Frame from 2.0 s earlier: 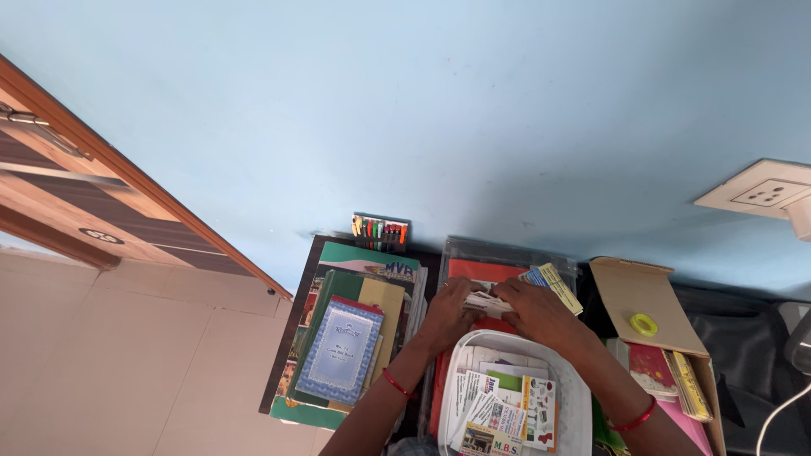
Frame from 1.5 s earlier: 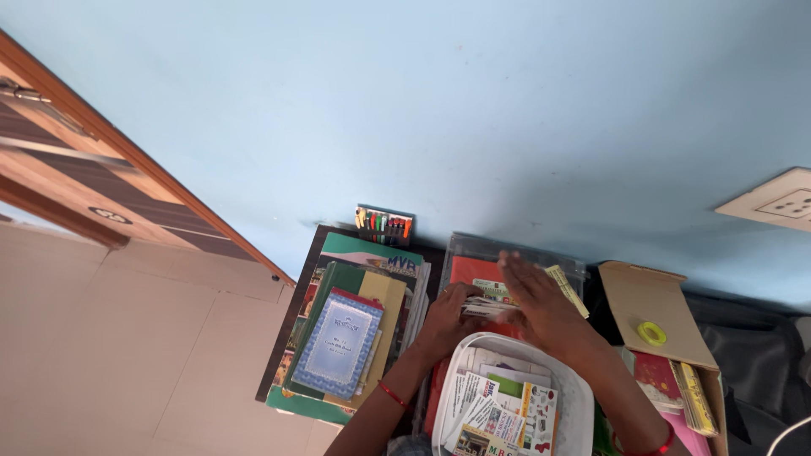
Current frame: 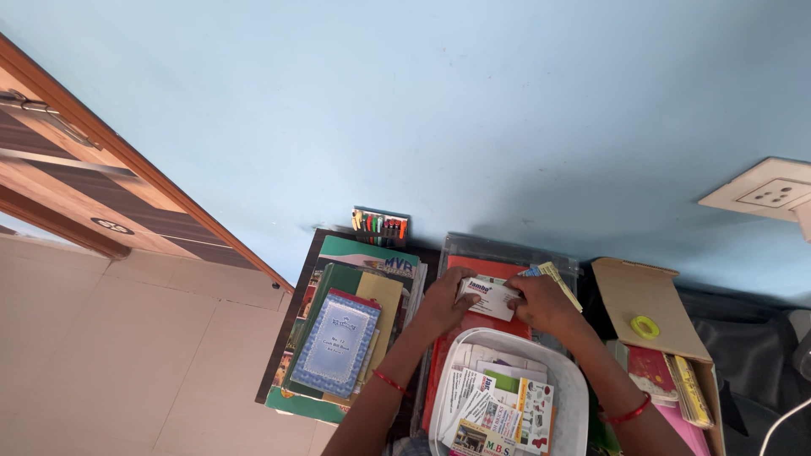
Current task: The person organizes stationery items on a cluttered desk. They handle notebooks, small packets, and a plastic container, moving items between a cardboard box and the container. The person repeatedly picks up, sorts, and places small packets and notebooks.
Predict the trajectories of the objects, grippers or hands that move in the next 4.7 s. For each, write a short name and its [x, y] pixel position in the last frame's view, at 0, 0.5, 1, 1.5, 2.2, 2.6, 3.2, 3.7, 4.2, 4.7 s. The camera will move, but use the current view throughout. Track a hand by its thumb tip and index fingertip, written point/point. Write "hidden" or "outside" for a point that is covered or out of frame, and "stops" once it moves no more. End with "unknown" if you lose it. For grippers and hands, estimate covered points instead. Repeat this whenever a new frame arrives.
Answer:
stack of white business cards: [488, 296] [485, 296] [489, 313] stops
white card with red print: [501, 419] [501, 419] [501, 419] outside [532, 432] [519, 384] [527, 405] hidden hidden hidden
white card with small logo: hidden hidden hidden hidden hidden hidden [565, 413] [526, 386] [524, 383] [539, 357]
colourful picture cards: [536, 414] [536, 414] [536, 414] [536, 414] [536, 414] [536, 414] [536, 414] [530, 432] [523, 454] [538, 371]
left hand: [477, 298]/[473, 276] [473, 300]/[462, 271] [487, 357]/[497, 347] [506, 409]/[511, 370] [499, 414]/[490, 406] [487, 371]/[484, 376] [499, 385]/[490, 385] [501, 387]/[492, 383] [498, 384]/[493, 385] [512, 386]/[506, 384]
right hand: [511, 305]/[507, 289] [521, 304]/[519, 284] [500, 440]/[496, 392] [514, 428]/[515, 415] [563, 421]/[573, 411] [505, 447]/[511, 431] [592, 439]/[592, 428] outside/[515, 451] outside [574, 440]/[577, 432]

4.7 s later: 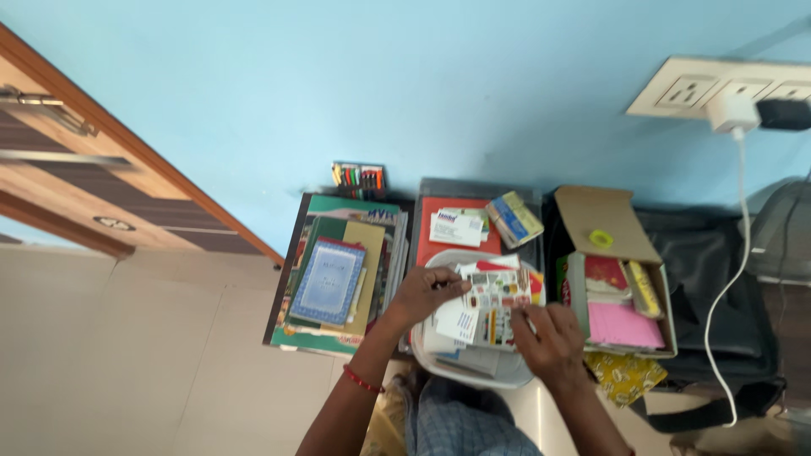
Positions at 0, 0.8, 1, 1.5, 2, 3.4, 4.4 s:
colourful picture cards: [499, 290] [445, 254] [417, 248] [420, 248] [455, 270] [442, 265] [453, 263]
white Jumbo business card: [457, 322] [468, 302] [484, 277] [450, 224] [433, 248] stops
left hand: [467, 289]/[464, 291] [419, 267]/[425, 268] [397, 267]/[413, 254] [395, 267]/[400, 262] [427, 273]/[429, 281] [416, 272]/[420, 275] [427, 269]/[428, 267]
right hand: [516, 317]/[515, 307] [482, 317]/[485, 303] [501, 292]/[500, 276] [466, 222]/[463, 206] [489, 291]/[486, 281] [449, 337]/[434, 304] [500, 327]/[489, 313]

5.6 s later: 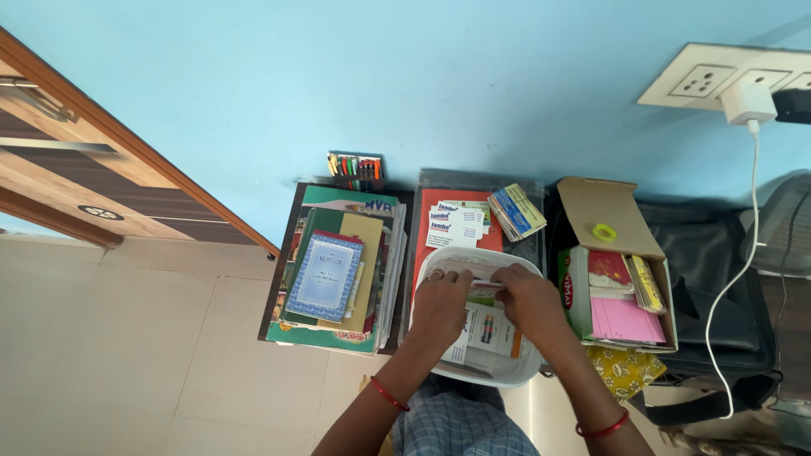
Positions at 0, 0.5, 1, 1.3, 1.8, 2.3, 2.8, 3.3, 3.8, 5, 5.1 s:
colourful picture cards: [483, 284] [493, 268] [402, 281] [398, 279] [404, 278] [408, 285] [426, 296] [403, 297] [392, 289] [444, 286] [450, 288]
white Jumbo business card: [444, 330] [444, 330] [444, 330] [444, 330] [435, 333] [478, 325] [474, 291] [460, 214] [445, 219] [461, 226] [461, 226]
orange and white card sleeve: [493, 331] [493, 331] [493, 331] [493, 331] [493, 331] [493, 331] [493, 331] [493, 331] [493, 331] [547, 299] [539, 299]
left hand: [460, 304]/[464, 285] [487, 287]/[472, 242] [398, 260]/[421, 251] [392, 260]/[412, 250] [401, 259]/[420, 251] [441, 300]/[444, 286] [465, 314]/[456, 284] [421, 281]/[427, 277] [384, 277]/[405, 274] [451, 261]/[468, 264] [454, 262]/[472, 266]
right hand: [500, 295]/[497, 281] [492, 292]/[491, 282] [461, 337]/[451, 294] [439, 333]/[439, 296] [440, 337]/[443, 297] [494, 337]/[506, 326] [485, 302]/[493, 277] [468, 215]/[464, 197] [456, 221]/[450, 199] [567, 306]/[574, 291] [558, 307]/[565, 290]

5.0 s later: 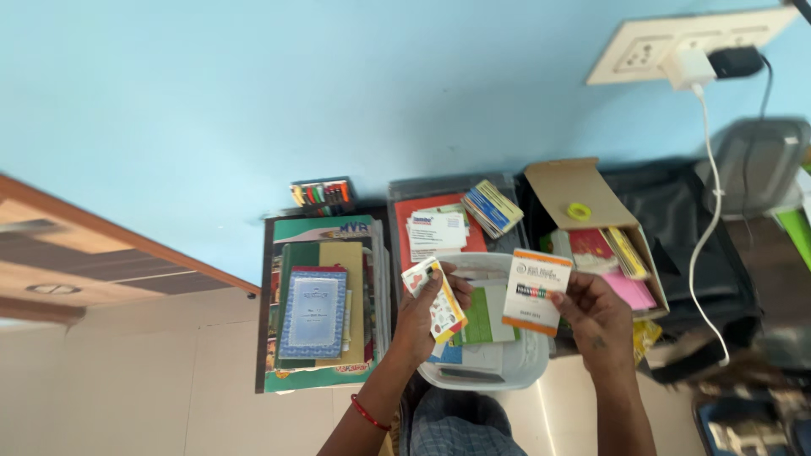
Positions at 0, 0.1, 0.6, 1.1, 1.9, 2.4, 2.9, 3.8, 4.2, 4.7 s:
colourful picture cards: [435, 300] [442, 300] [441, 307] [460, 303] [590, 258] stops
orange and white card sleeve: [536, 293] [529, 293] [505, 287] [469, 281] [422, 291] [433, 283] [435, 291] [386, 311] [399, 307] [463, 296]
green and white booklet: [485, 317] [485, 317] [485, 317] [485, 317] [485, 317] [470, 315] [516, 266] [400, 309] [416, 308] [498, 304]
left hand: [436, 272]/[453, 271] [439, 272]/[457, 272] [434, 277]/[462, 284] [439, 280]/[469, 273] [428, 301]/[414, 248] [428, 286]/[418, 264] [415, 274]/[424, 256] [387, 279]/[414, 297] [405, 290]/[438, 279] [433, 278]/[450, 267]
right hand: [556, 294]/[559, 277] [547, 296]/[550, 277] [518, 292]/[522, 274] [494, 311]/[496, 304] [593, 267]/[598, 251] [490, 320]/[480, 291] [523, 274]/[526, 263] [418, 344]/[439, 305] [448, 335]/[456, 302] [504, 326]/[493, 304]

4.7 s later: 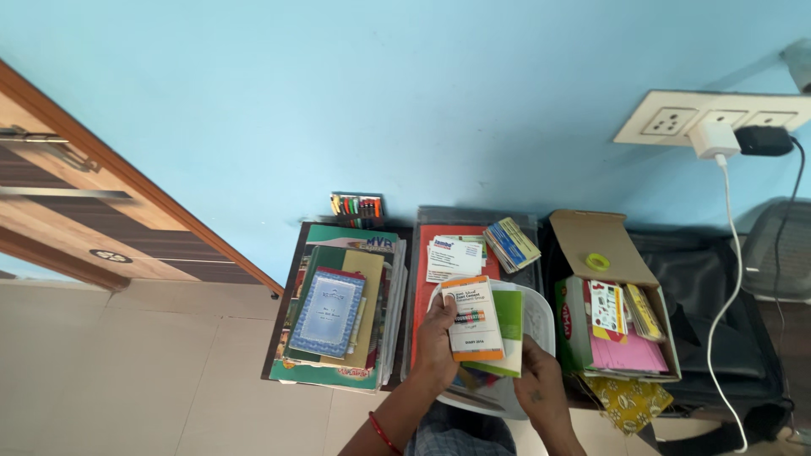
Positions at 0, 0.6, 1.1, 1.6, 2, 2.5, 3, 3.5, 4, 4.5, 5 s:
orange and white card sleeve: [473, 319] [456, 329] [454, 329] [443, 331] [486, 350] [435, 323] [461, 321] [545, 341] [439, 296] [360, 346] [371, 338]
green and white booklet: [506, 332] [498, 328] [488, 320] [510, 330] [521, 321] [475, 320] [500, 315] [596, 340] [476, 282] [384, 323] [383, 328]
folded white paper: hidden hidden hidden hidden hidden hidden hidden hidden [479, 357] [451, 334] [465, 299]
left hand: [444, 295]/[463, 288] [436, 297]/[459, 295] [433, 295]/[462, 283] [423, 295]/[457, 283] [469, 314]/[487, 298] [418, 306]/[421, 302] [458, 311]/[438, 284] [536, 347]/[533, 313] [432, 310]/[431, 292] [348, 353]/[349, 338] [352, 337]/[371, 317]
right hand: [508, 355]/[500, 332] [516, 341]/[524, 324] [504, 343]/[520, 320] [526, 330]/[521, 321] [525, 327]/[522, 310] [488, 345]/[496, 313] [495, 340]/[501, 311] [566, 364]/[583, 337] [580, 340]/[581, 310] [452, 362]/[450, 290] [491, 320]/[502, 290]

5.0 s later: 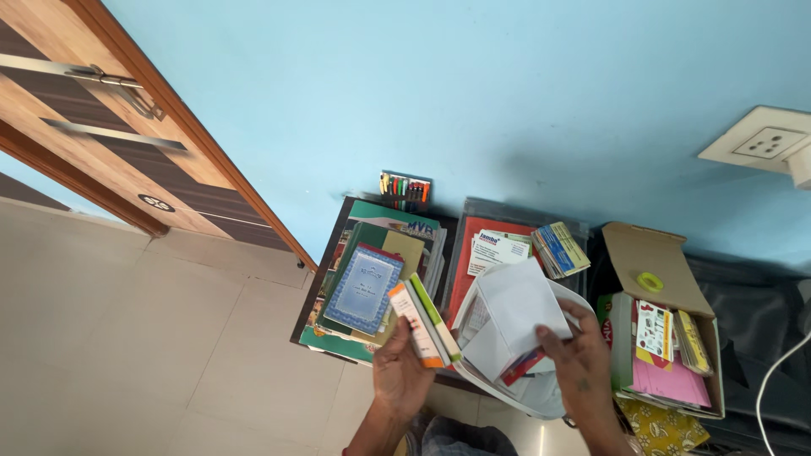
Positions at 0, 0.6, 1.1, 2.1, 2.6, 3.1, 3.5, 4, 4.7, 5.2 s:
orange and white card sleeve: [417, 324] [426, 303] [497, 332] [485, 321] [504, 310] [482, 304] [461, 313] [461, 310] [445, 296] [479, 317]
green and white booklet: [436, 318] [451, 296] [532, 353] [522, 341] [542, 314] [510, 294] [490, 303] [490, 303] [471, 285] [515, 311]
folded white paper: [522, 304] [503, 346] [525, 294] [544, 304] [810, 348] hidden hidden hidden hidden hidden
dark purple card: hidden hidden hidden [569, 367] [569, 367] [569, 367] [523, 362] [533, 289] hidden hidden
left hand: [399, 320]/[420, 303] [413, 302]/[420, 286] [490, 324]/[495, 302] [483, 312]/[492, 297] [496, 310]/[502, 294] [469, 302]/[476, 288] [452, 311]/[456, 294] [450, 306]/[458, 291] [432, 293]/[440, 282] [468, 309]/[472, 288]
right hand: [542, 329]/[558, 301] [507, 355]/[487, 316] [533, 320]/[516, 287] [553, 323]/[554, 310] [806, 399]/outside outside [523, 369]/[515, 342] [536, 298]/[545, 294] [499, 325]/[507, 307] [522, 311]/[509, 304]

